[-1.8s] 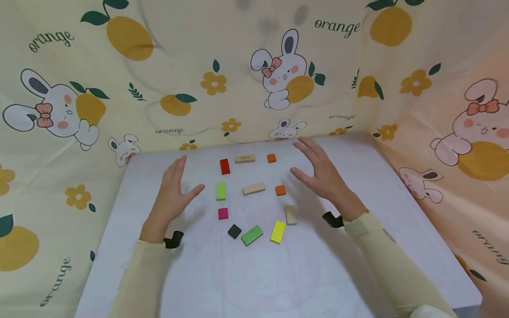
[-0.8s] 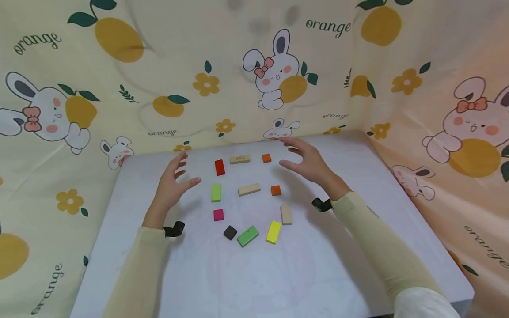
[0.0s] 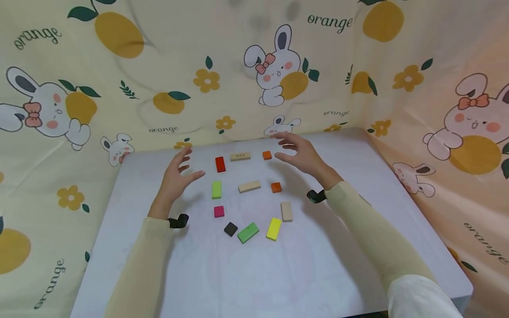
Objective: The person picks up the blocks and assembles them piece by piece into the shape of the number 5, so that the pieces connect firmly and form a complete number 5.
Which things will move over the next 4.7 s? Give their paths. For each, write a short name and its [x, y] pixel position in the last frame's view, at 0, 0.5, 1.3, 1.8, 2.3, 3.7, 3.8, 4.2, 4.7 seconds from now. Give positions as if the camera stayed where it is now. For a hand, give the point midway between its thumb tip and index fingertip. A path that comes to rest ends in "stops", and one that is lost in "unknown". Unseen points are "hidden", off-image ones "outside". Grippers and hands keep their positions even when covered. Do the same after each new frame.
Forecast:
left hand: [203, 157] [204, 159] [210, 160] [212, 159] [215, 158] [222, 161] stops
right hand: [279, 145] [276, 144] [275, 141] [272, 143] [269, 144] [258, 150] [257, 150] [255, 152] [253, 153]

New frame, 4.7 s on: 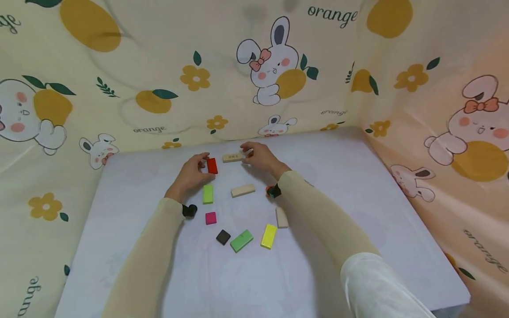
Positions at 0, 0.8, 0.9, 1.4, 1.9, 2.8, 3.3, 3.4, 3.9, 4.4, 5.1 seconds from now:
red rectangular block: [212, 166] [212, 165] [212, 165] [213, 164] [219, 163] [222, 164] [222, 164] [222, 164] [222, 165] hidden hidden
left hand: [217, 164] [217, 165] [217, 165] [217, 164] [224, 163] [227, 164] [228, 164] [228, 164] [228, 157] [239, 166] [235, 169]

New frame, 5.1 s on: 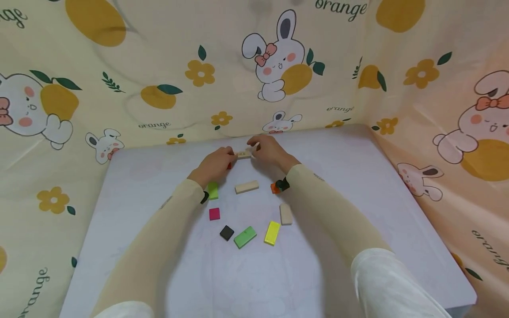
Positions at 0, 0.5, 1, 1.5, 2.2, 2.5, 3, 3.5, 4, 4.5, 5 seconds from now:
orange square block: hidden [267, 152] [266, 152] [264, 151] [256, 152] [255, 153] [254, 153] [254, 154] [254, 154] [255, 154] hidden
left hand: [239, 166] [239, 164] [240, 163] [240, 163] [239, 164] [239, 165] [239, 164] [239, 163] [239, 157] [227, 141] [208, 158]
right hand: [256, 149] [272, 149] [271, 152] [268, 152] [259, 152] [258, 153] [258, 154] [258, 154] [258, 154] [260, 147] [250, 146]

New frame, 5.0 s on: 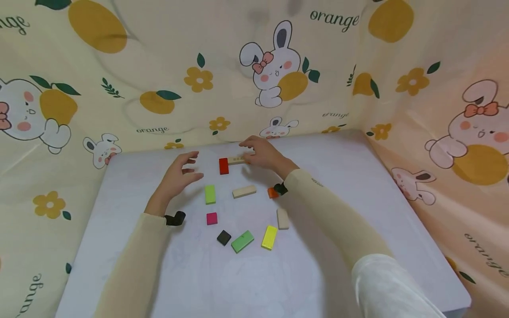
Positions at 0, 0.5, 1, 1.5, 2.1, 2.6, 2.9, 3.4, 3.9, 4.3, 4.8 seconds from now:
lime green rectangular block: [210, 194] [210, 194] [210, 194] [210, 193] [210, 193] [213, 190] [215, 187] [219, 184] [222, 181] stops
left hand: [206, 163] [206, 185] [212, 189] [214, 190] [215, 192] [217, 189] [220, 187] [224, 182] [226, 181] stops
right hand: [247, 150] [238, 159] [236, 164] stops

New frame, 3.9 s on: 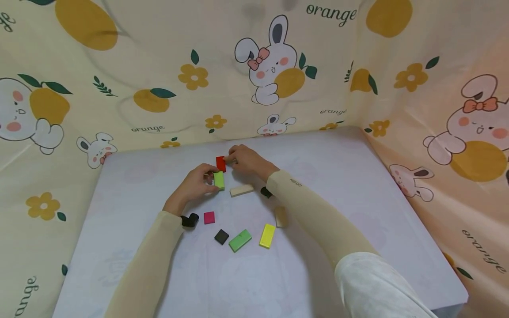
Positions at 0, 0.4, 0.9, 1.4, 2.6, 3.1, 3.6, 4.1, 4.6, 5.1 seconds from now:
right hand: [233, 163] [233, 163] [233, 163] [233, 163] [233, 163] [233, 162] [233, 163] [240, 158] [250, 166] [248, 179]

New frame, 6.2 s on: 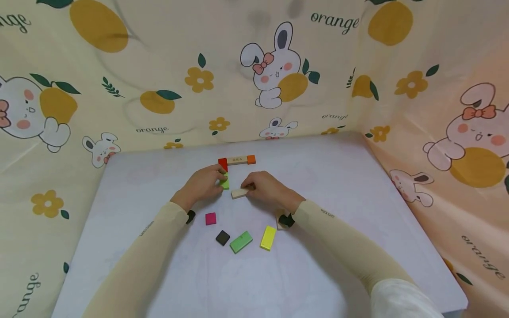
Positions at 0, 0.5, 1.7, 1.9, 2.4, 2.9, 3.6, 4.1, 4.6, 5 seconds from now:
plain long wooden block: [241, 192] [241, 187] [238, 182] [237, 182] [237, 183] [238, 183] [239, 183] stops
left hand: [229, 184] [230, 184] [230, 183] [230, 183] [230, 183] [232, 179] [233, 175] [240, 192] [241, 193] [244, 195]
right hand: [249, 191] [250, 184] stops

